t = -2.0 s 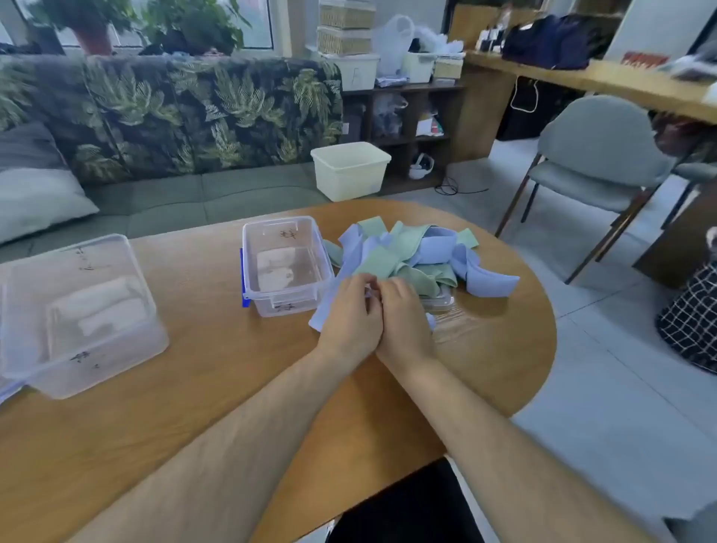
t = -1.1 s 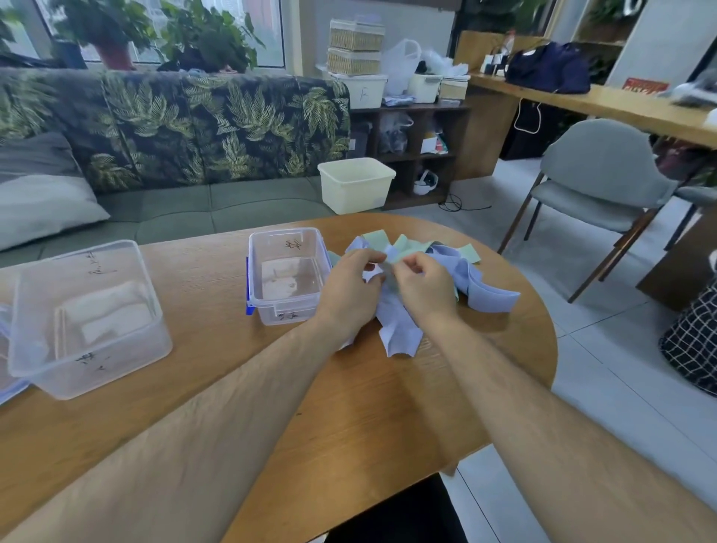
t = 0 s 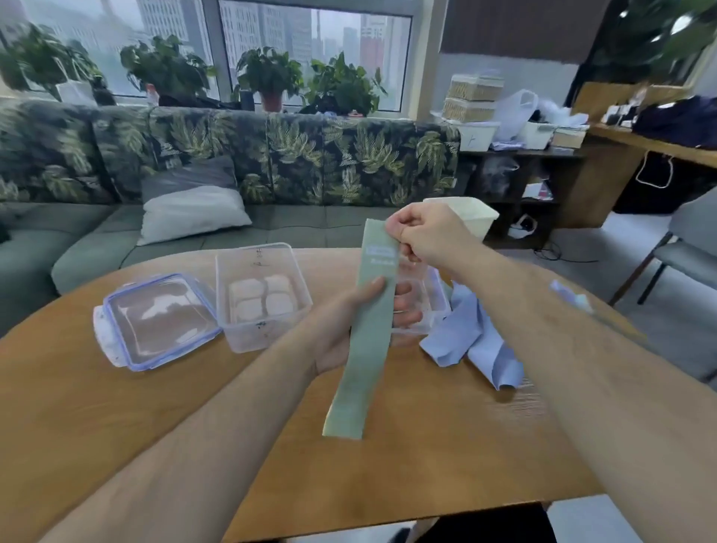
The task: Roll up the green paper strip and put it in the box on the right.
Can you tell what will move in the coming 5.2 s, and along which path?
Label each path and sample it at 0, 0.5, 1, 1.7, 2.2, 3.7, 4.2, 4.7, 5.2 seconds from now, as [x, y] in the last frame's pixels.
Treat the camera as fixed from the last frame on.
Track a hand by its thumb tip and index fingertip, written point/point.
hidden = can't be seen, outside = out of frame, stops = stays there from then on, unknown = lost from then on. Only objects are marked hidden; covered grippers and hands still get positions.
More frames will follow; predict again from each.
green paper strip: [369, 334] [344, 346] [338, 355] [336, 367] [335, 371] [344, 360] [344, 363] [341, 368] [338, 384]
left hand: [391, 283]/[415, 295] [360, 349]/[377, 355] [359, 369]/[374, 373] [352, 411]/[373, 418] [316, 423]/[306, 457] [336, 365]/[328, 335] [332, 366]/[325, 337] [331, 390]/[326, 360] [341, 459]/[341, 451]
right hand: [387, 225]/[388, 232] [349, 270]/[345, 273] [353, 342]/[337, 336] [344, 370]/[334, 354] [352, 397]/[351, 367] [345, 362]/[348, 333] [350, 369]/[351, 356] [350, 393]/[350, 374] [365, 449]/[362, 443]

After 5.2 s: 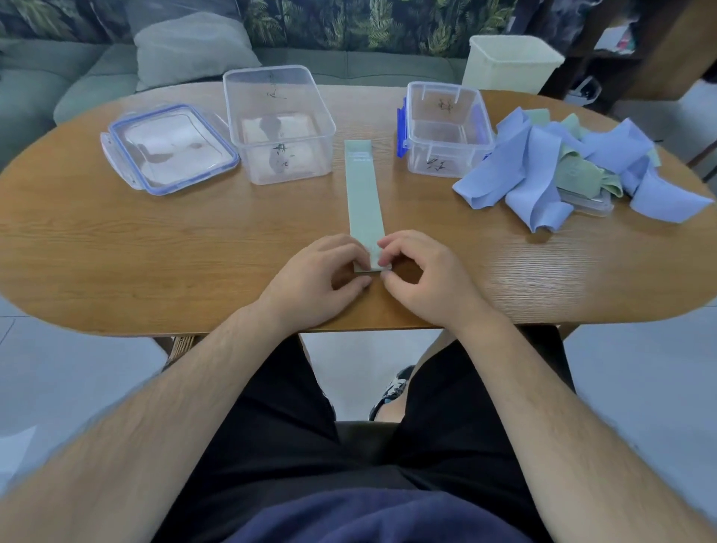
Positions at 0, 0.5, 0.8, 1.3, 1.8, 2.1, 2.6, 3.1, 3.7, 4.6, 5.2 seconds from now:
left hand: [365, 276]/[365, 269] [356, 266]/[352, 265] [353, 263]/[352, 264] [363, 266]/[352, 268] [364, 273]/[355, 260] [368, 270]/[355, 267] [366, 260]/[354, 257] [352, 261]/[354, 259] [362, 263]/[354, 263] [341, 261]/[351, 262] [346, 253]/[355, 256]
right hand: [389, 270]/[386, 264] [381, 271]/[383, 263] [377, 269]/[379, 269] [376, 269]/[377, 269] [378, 269]/[378, 269] [374, 274]/[378, 270] [371, 261]/[377, 257] [380, 260]/[379, 260] [374, 262]/[378, 262] [381, 253]/[377, 258] [388, 254]/[380, 255]

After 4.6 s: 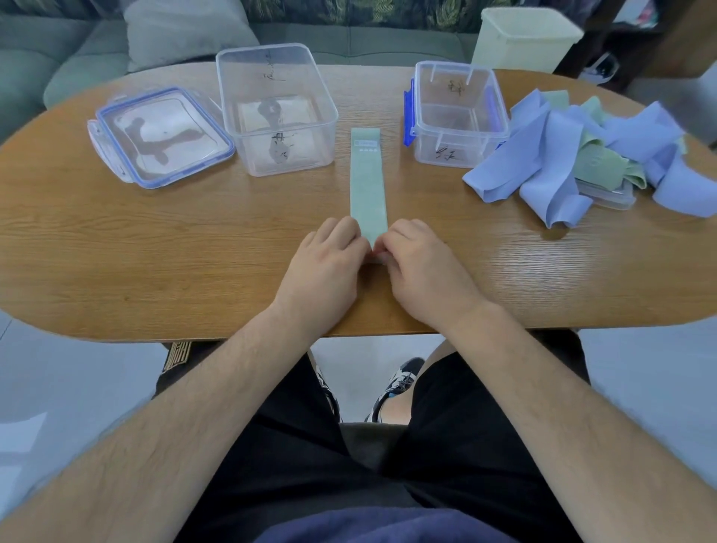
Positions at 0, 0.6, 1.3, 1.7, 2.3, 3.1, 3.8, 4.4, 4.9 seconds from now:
green paper strip: [367, 193] [368, 195] [368, 191] [368, 187] [367, 183] [368, 180] [366, 176] [367, 170] [375, 207]
left hand: [344, 260]/[354, 262] [349, 252]/[359, 254] [356, 251]/[354, 252] [359, 242]/[356, 234] [361, 236]/[360, 221] [357, 228]/[362, 221] [362, 222]/[358, 205] [364, 211]/[358, 181] [364, 244]/[364, 237]
right hand: [387, 252]/[382, 257] [394, 254]/[386, 255] [392, 250]/[386, 249] [387, 246]/[384, 235] [385, 234]/[380, 230] [388, 223]/[381, 217] [384, 216]/[378, 205] [379, 207]/[375, 196] [391, 246]/[388, 239]

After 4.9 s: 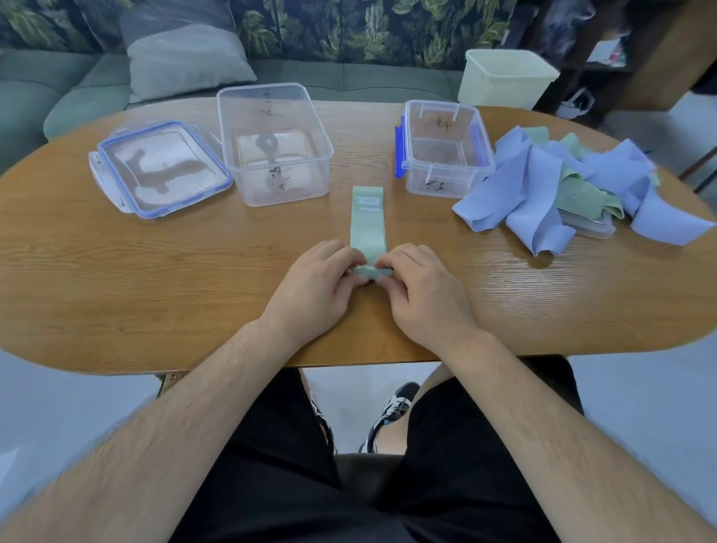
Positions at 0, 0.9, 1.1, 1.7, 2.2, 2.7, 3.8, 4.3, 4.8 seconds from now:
green paper strip: [369, 237] [371, 230] [370, 229] [372, 221] [372, 214] [374, 200] [372, 225] [372, 224] [380, 234]
left hand: [359, 274]/[358, 267] [363, 256]/[367, 251] [363, 258]/[360, 256] [362, 244]/[359, 231] [361, 226]/[359, 216] [366, 211]/[365, 180] [383, 241]/[376, 220] [386, 241]/[360, 222] [394, 243]/[390, 218]
right hand: [385, 275]/[382, 268] [379, 269]/[379, 258] [380, 264]/[379, 255] [384, 246]/[378, 237] [382, 236]/[378, 220] [378, 215]/[377, 196] [391, 232]/[373, 224] [377, 206]/[358, 226] [376, 222]/[363, 230]

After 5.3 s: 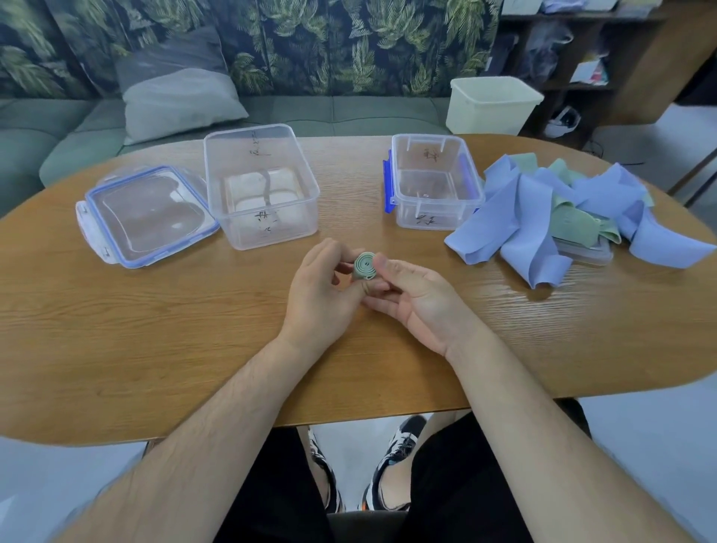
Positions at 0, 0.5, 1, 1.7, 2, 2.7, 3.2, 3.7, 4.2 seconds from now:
green paper strip: [365, 265] [377, 253] [397, 244] [400, 250] [405, 236] [397, 234] [409, 204] [418, 192] [411, 195]
left hand: [385, 277]/[358, 268] [372, 266]/[372, 248] [410, 256]/[392, 233] [402, 266]/[399, 250] [409, 251]/[400, 241] [409, 243]/[401, 227] [420, 224]/[389, 201] [420, 228]/[399, 188] [419, 230]/[399, 188]
right hand: [377, 259]/[357, 266] [366, 260]/[373, 236] [415, 243]/[416, 222] [397, 247]/[400, 240] [402, 237]/[405, 225] [421, 216]/[411, 212] [408, 199]/[409, 188] [413, 190]/[408, 190] [414, 191]/[419, 190]

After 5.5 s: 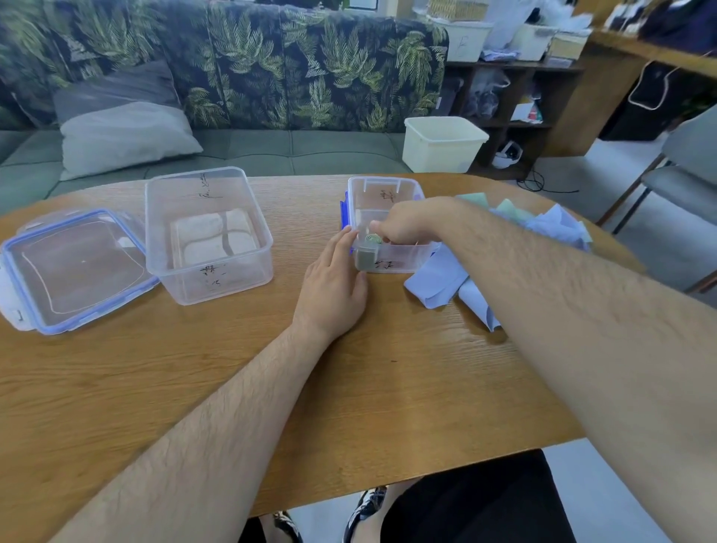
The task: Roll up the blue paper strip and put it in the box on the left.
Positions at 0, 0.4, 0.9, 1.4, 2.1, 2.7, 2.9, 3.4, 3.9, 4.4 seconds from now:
blue paper strip: [438, 278] [438, 278] [457, 258] [515, 225] [437, 268] [307, 301] [313, 311] [313, 306] [313, 320] [310, 326]
left hand: [359, 273]/[351, 230] [377, 264]/[378, 263] [416, 293]/[427, 285] [528, 198]/[514, 211] [487, 123]/[494, 174] [325, 250]/[341, 266] [333, 289]/[342, 303] [323, 322]/[332, 331] [321, 325]/[336, 324] [325, 324]/[341, 329]
right hand: [374, 219]/[388, 231] [404, 243]/[411, 256] [432, 290]/[437, 295] [553, 194]/[546, 196] [467, 99]/[459, 97] [318, 178]/[300, 181] [327, 189]/[303, 194] [310, 229]/[311, 232] [337, 284]/[300, 281] [326, 293]/[287, 281]

